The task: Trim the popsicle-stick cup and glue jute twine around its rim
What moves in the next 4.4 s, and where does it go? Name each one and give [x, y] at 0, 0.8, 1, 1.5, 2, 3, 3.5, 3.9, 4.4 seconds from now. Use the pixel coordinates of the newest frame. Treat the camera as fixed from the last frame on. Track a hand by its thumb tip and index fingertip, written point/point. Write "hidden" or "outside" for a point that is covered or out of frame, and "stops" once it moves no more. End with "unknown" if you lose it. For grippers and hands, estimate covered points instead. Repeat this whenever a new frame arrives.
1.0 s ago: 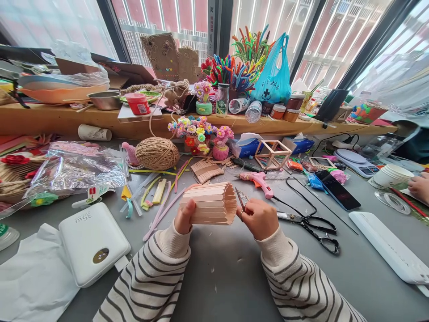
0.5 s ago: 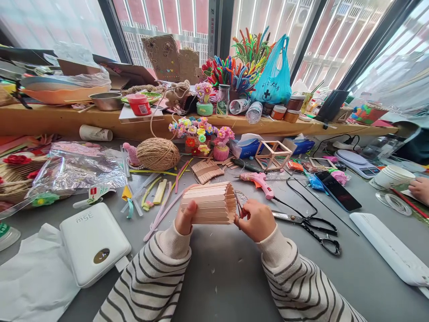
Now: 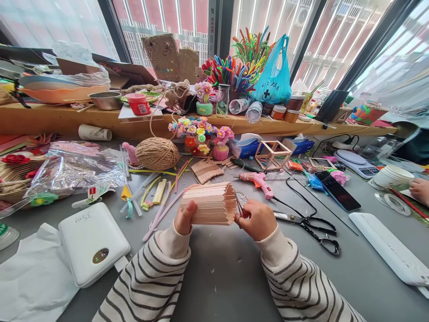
left hand: [189, 202]/[200, 186] [187, 198]/[201, 188] [185, 197]/[199, 187] [190, 197]/[205, 188] [191, 199]/[203, 188] [190, 196]/[205, 189] [190, 188]/[213, 187] [193, 196]/[209, 188] [192, 200]/[202, 189]

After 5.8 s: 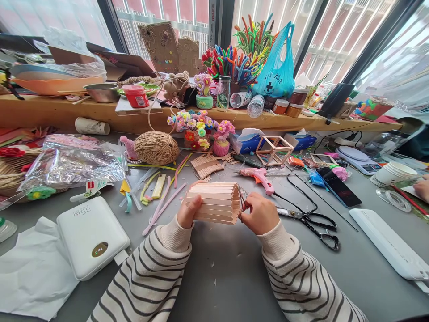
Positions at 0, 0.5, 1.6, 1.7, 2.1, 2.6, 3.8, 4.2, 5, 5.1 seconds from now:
left hand: [197, 196]/[205, 183] [193, 192]/[206, 185] [194, 193]/[210, 187] [193, 190]/[209, 186] [195, 189]/[211, 191] stops
right hand: [240, 207]/[244, 213] [240, 199]/[248, 216] [243, 197]/[250, 214] [242, 197]/[251, 214] [239, 200]/[248, 212] [239, 197]/[252, 205] [234, 218]/[252, 206] [234, 207]/[252, 205] [237, 193]/[253, 202] [236, 195]/[252, 202]

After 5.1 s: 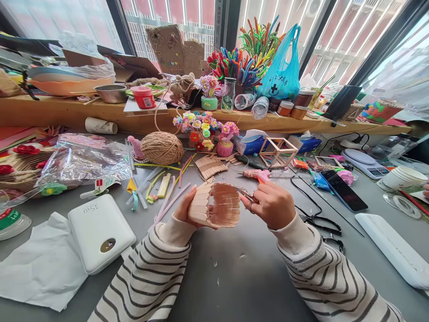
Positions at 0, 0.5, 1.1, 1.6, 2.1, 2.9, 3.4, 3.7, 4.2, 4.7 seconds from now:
popsicle-stick cup: [215, 206] [217, 206] [189, 178] [195, 180] [203, 186] [210, 196] stops
small metal scissors: [248, 196] [247, 192] [245, 195] [245, 196] [242, 194] [238, 212] stops
left hand: [197, 187]/[217, 190] [201, 187]/[220, 191] [174, 183]/[192, 175] [189, 185]/[193, 173] [191, 184]/[197, 173] [195, 188]/[211, 185] [198, 187]/[212, 191] unknown
right hand: [241, 195]/[256, 203] [241, 189]/[256, 195] [237, 199]/[249, 205] [234, 197]/[241, 202] [234, 202]/[239, 210] [232, 231]/[241, 225] [227, 228]/[239, 230] [228, 229]/[243, 229] [228, 228]/[246, 230] [231, 230]/[246, 233]

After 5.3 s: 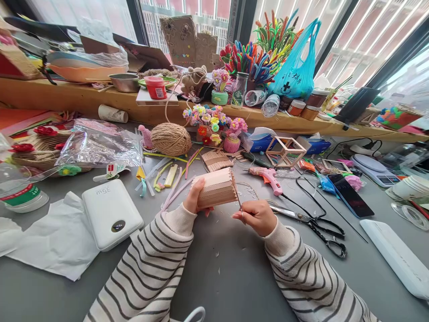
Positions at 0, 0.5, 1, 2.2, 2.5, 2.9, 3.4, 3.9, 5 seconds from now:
left hand: [205, 176]/[220, 185] [209, 182]/[204, 178] [208, 182]/[201, 175] [206, 179]/[214, 180] [204, 178]/[215, 180] [206, 181]/[209, 181] [203, 182]/[210, 176] [205, 184]/[203, 177] [202, 184]/[197, 174]
right hand: [233, 214]/[250, 225] [239, 221]/[244, 226] [235, 211]/[248, 226] [234, 224]/[247, 226] [233, 219]/[249, 226] [235, 227]/[247, 228] [234, 221]/[253, 227] [235, 228]/[251, 229] [233, 219]/[255, 227]

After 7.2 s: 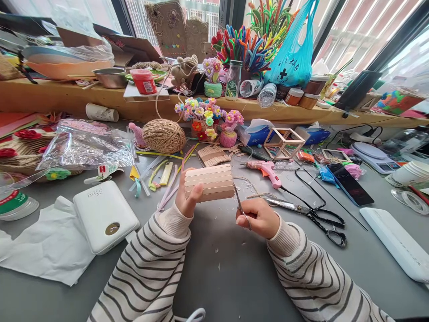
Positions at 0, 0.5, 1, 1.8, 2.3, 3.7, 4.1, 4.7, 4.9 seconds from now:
right hand: [235, 220]/[248, 226] [235, 217]/[248, 225] [242, 217]/[244, 228] [234, 212]/[251, 221] [235, 210]/[248, 225] [245, 214]/[240, 230] [236, 211]/[243, 230] [243, 218]/[231, 232] [248, 218]/[235, 231]

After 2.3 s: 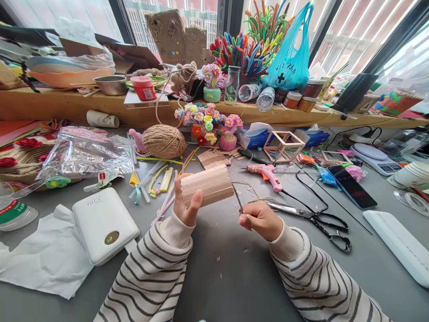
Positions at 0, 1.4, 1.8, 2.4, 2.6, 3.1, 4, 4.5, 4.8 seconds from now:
small metal scissors: [240, 204] [242, 210] [241, 206] [239, 210] [242, 208] [242, 209] [241, 209] [242, 207] [244, 212]
right hand: [236, 217]/[250, 231] [246, 220]/[242, 237] [237, 218]/[245, 236] [245, 225]/[233, 238] [249, 225]/[237, 238] [245, 223]/[243, 241] [240, 221]/[244, 237] [235, 223]/[244, 235] [247, 230]/[247, 241]

